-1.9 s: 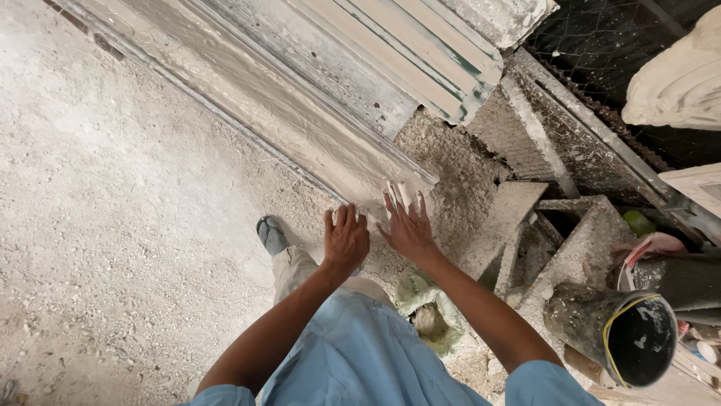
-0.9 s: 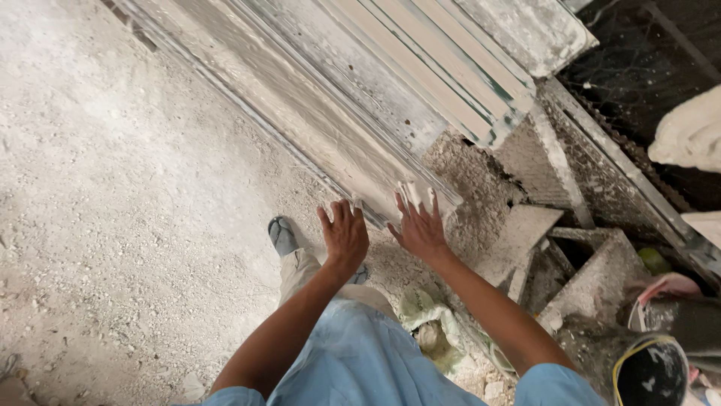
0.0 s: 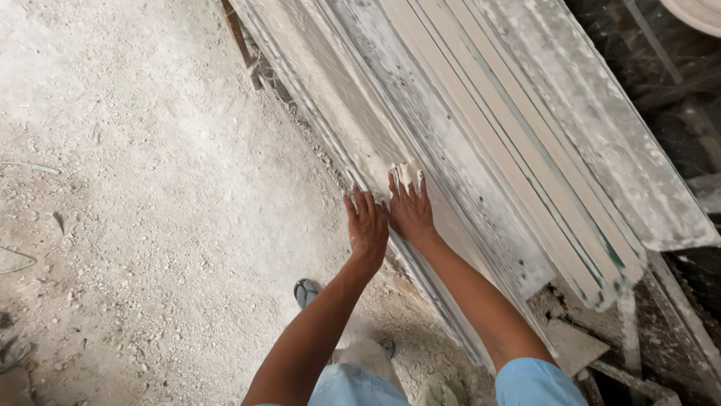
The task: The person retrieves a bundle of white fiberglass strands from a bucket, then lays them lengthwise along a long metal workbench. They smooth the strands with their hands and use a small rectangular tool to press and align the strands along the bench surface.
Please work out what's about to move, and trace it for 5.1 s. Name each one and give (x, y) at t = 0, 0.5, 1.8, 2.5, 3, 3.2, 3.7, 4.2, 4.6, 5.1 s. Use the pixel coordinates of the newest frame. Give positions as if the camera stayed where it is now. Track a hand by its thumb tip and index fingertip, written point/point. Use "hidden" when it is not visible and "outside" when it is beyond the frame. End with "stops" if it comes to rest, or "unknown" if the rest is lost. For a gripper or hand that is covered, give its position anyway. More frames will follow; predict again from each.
left hand: (375, 226)/(377, 197) (318, 133)/(313, 110) outside outside outside outside outside outside outside outside
right hand: (377, 196)/(389, 159) (315, 103)/(327, 64) outside outside outside outside outside outside outside outside

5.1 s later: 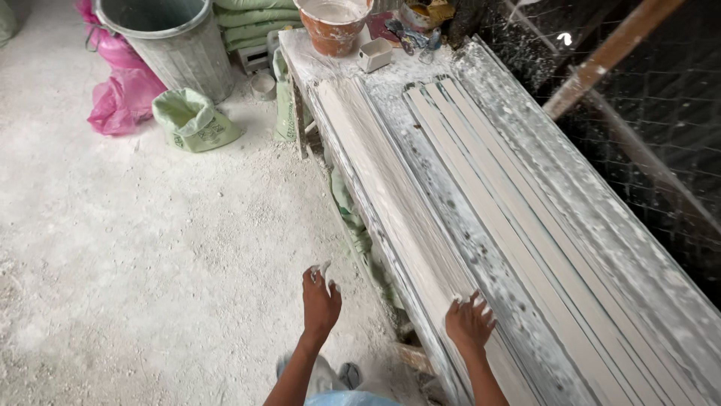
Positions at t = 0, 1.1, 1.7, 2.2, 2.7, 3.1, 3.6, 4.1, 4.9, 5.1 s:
left hand: (332, 283)/(324, 261) outside outside outside outside outside outside outside (353, 395)/(331, 374) (334, 330)/(313, 312)
right hand: (456, 298)/(480, 289) outside outside outside outside outside outside outside (407, 276)/(418, 243) (382, 228)/(392, 196)

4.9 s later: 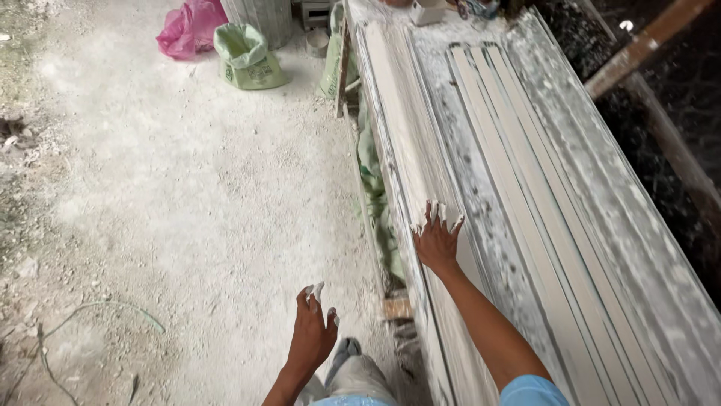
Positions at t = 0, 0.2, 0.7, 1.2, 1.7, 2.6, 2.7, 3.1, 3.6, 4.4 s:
left hand: (333, 314)/(317, 289) (330, 254)/(314, 233) (330, 146)/(322, 133) (329, 128)/(325, 115) (342, 124)/(338, 110) (356, 176)/(349, 154) (360, 204)/(352, 181) (377, 332)/(368, 300) outside outside
right hand: (412, 230)/(431, 199) (400, 182)/(417, 153) (374, 82)/(391, 57) (425, 60)/(422, 69) (404, 76)/(415, 84) (433, 184)/(445, 166) (439, 203)/(450, 184) (473, 312)/(485, 294) outside outside

